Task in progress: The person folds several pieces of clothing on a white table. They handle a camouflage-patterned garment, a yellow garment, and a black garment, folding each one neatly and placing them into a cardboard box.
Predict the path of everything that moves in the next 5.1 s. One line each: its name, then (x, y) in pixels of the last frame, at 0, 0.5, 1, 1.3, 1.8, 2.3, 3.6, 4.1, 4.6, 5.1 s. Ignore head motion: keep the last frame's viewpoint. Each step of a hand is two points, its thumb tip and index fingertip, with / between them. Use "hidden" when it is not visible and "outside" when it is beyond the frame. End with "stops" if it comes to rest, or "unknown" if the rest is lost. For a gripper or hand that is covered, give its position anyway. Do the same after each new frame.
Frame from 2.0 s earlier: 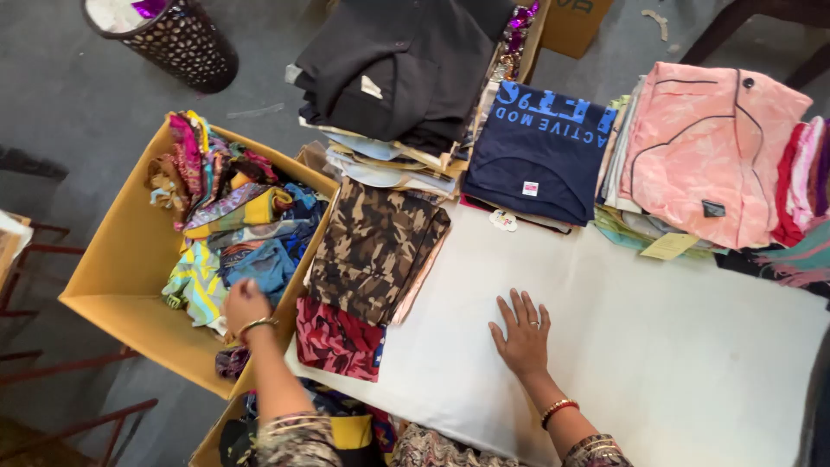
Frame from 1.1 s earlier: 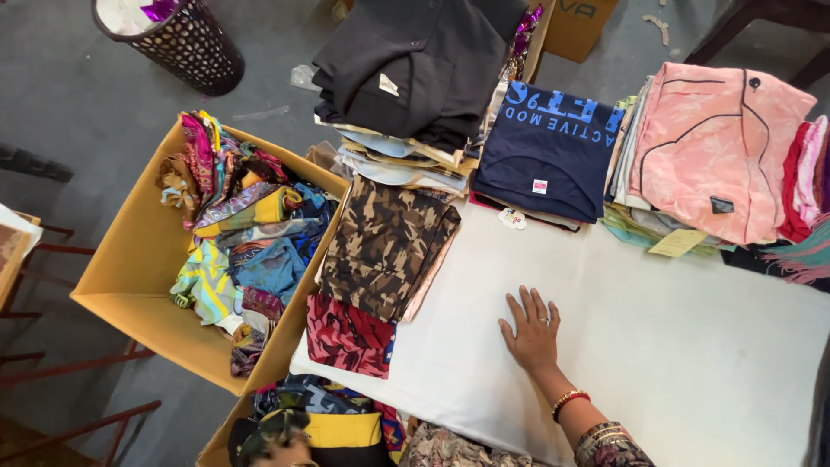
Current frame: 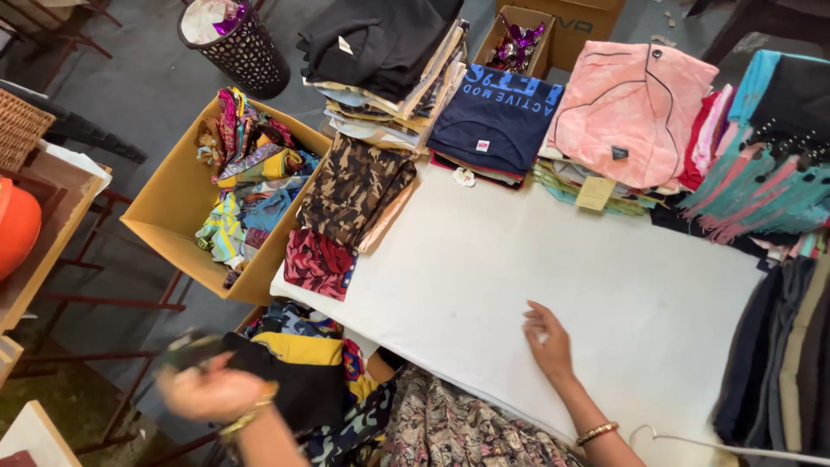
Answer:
green camouflage pants: (195, 353) (524, 393) (437, 400) (480, 377) (517, 386) (538, 308) (557, 325) (548, 321) (669, 170) (563, 263)
left hand: (182, 365)/(188, 340) (513, 339)/(511, 335) (414, 424)/(418, 429) outside (398, 429)/(395, 430) (614, 312)/(618, 300) (426, 317)/(434, 305) (500, 296)/(498, 281) (595, 85)/(598, 63) (447, 226)/(459, 213)
right hand: (525, 327)/(530, 303) (472, 447)/(456, 445) (481, 351)/(466, 370) (624, 274)/(619, 284) (730, 305)/(729, 309) (681, 275)/(684, 270) (639, 331)/(661, 322) (623, 298)/(646, 292) outside (553, 350)/(545, 337)

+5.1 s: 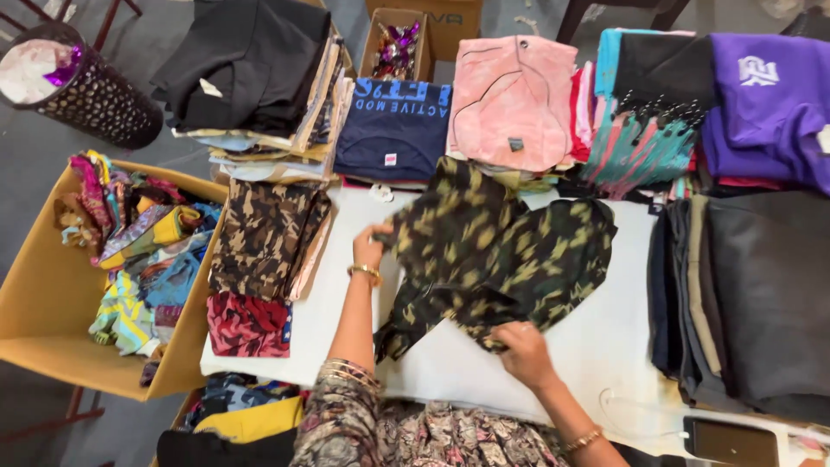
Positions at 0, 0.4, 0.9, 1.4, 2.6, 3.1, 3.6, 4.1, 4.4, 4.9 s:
green camouflage pants: (499, 259) (494, 271) (492, 269) (495, 268) (489, 274) (488, 270) (480, 261) (429, 293) (407, 293) (415, 277)
left hand: (381, 245)/(390, 230) (400, 278)/(372, 265) (400, 281)/(411, 281) (411, 288)/(413, 281) (404, 293)/(395, 298) (410, 285)/(393, 257) (441, 309)/(429, 285) (319, 303)/(314, 287) (268, 291)/(261, 283) (242, 259)/(234, 255)
right hand: (509, 348)/(499, 338) (466, 381)/(455, 345) (431, 316)/(411, 303) (463, 285)/(467, 283) (476, 366)/(464, 362) (450, 316)/(445, 309) (439, 304)/(432, 270) (472, 310)/(460, 293) (471, 298)/(459, 282) (489, 293)/(477, 265)

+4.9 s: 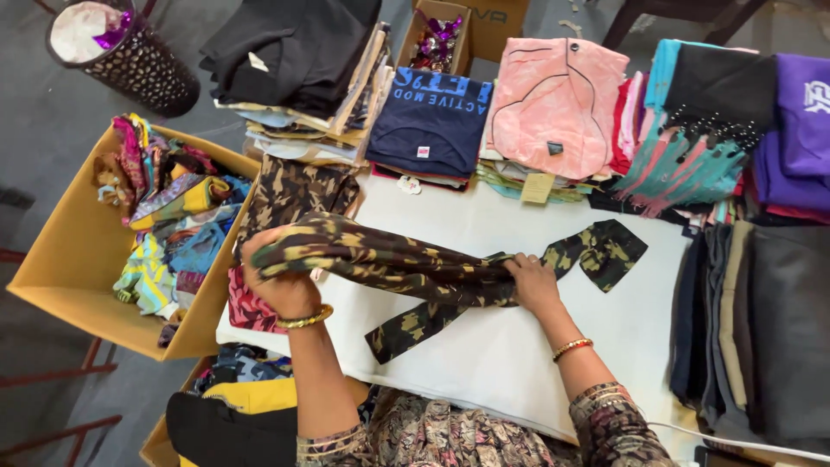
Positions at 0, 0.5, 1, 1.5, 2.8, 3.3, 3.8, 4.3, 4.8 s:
green camouflage pants: (447, 272) (464, 226) (486, 262) (483, 263) (483, 266) (462, 251) (437, 250) (457, 222) (466, 250)
left hand: (283, 238)/(276, 233) (268, 193)/(258, 189) (315, 265)/(317, 253) (343, 270)/(323, 261) (329, 247)/(328, 246) (279, 188)/(292, 172) (232, 194)/(246, 173) (265, 175)/(281, 167) (275, 209)/(287, 199)
right hand: (516, 295)/(506, 266) (654, 250)/(652, 237) (579, 324)/(583, 306) (590, 277)/(613, 268) (587, 298)/(613, 295) (577, 290)/(573, 282) (512, 306)/(526, 283) (656, 249)/(653, 253) (614, 284)/(609, 271)

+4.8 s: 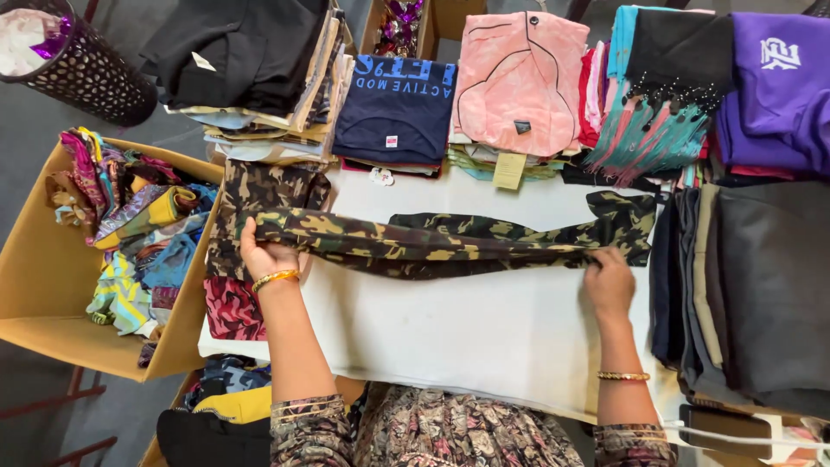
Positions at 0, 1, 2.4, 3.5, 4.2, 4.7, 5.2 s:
green camouflage pants: (447, 244) (443, 249) (438, 265) (443, 247) (432, 253) (430, 256) (392, 247)
left hand: (248, 220)/(261, 209) (237, 241)/(249, 230) (242, 251)/(252, 242) (285, 222)/(265, 222) (314, 255)/(312, 232) (447, 316)/(448, 304) (421, 250)/(423, 249)
right hand: (598, 264)/(592, 251) (569, 295)/(557, 268) (548, 323)/(534, 295) (579, 305)/(577, 301) (562, 309)/(562, 301) (614, 261)/(641, 266) (477, 318)/(468, 297)

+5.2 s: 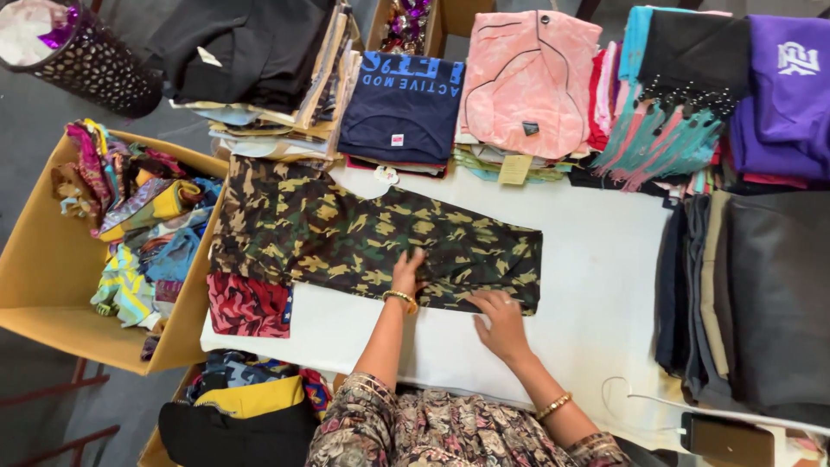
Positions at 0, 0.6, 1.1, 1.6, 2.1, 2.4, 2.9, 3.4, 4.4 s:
green camouflage pants: (389, 246) (382, 250) (383, 249) (382, 249) (382, 247) (382, 249) (383, 250) (405, 250) (457, 255)
left hand: (419, 249)/(421, 248) (412, 276)/(421, 260) (407, 252)/(402, 239) (425, 248)/(413, 243) (403, 252)/(392, 249) (414, 260)/(394, 249) (440, 255)/(450, 227) (451, 261)/(456, 225) (456, 209)/(456, 200)
right hand: (473, 319)/(465, 298) (508, 321)/(513, 289) (505, 317)/(514, 288) (503, 318)/(513, 291) (504, 318)/(513, 290) (505, 319)/(514, 290) (443, 343)/(436, 313) (525, 292)/(537, 275) (569, 294)/(587, 283)

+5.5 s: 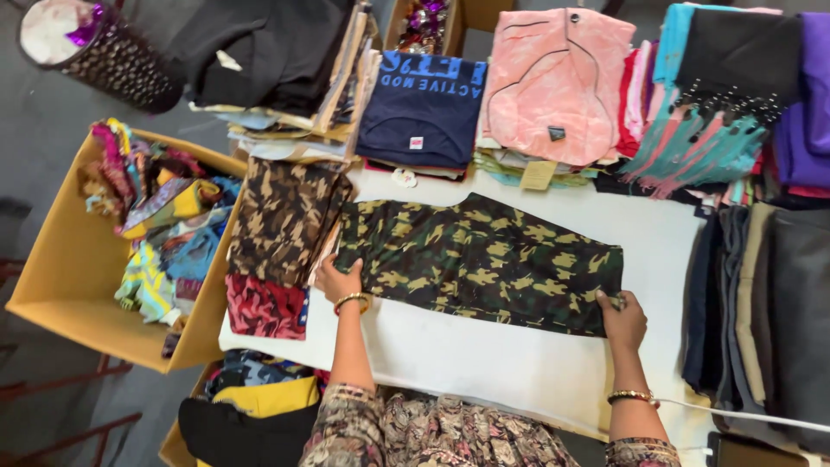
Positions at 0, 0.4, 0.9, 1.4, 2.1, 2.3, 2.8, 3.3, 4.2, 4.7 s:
green camouflage pants: (477, 263) (478, 263) (482, 270) (481, 281) (466, 280) (461, 278) (460, 277) (461, 278) (460, 273) (458, 271)
left hand: (360, 260)/(331, 255) (362, 261)/(338, 250) (344, 264)/(330, 262) (479, 298)/(464, 275) (439, 284)/(437, 247) (409, 285)/(406, 248) (479, 287)/(474, 259) (469, 293)/(468, 262) (478, 295)/(483, 268) (414, 291)/(419, 280)
right hand: (597, 292)/(618, 294) (595, 294)/(614, 297) (624, 299)/(643, 299) (565, 311)/(583, 293) (537, 315)/(554, 294) (522, 312)/(538, 290) (482, 289)/(487, 260) (564, 253)/(576, 246) (483, 213)/(490, 210) (556, 274)/(562, 261)

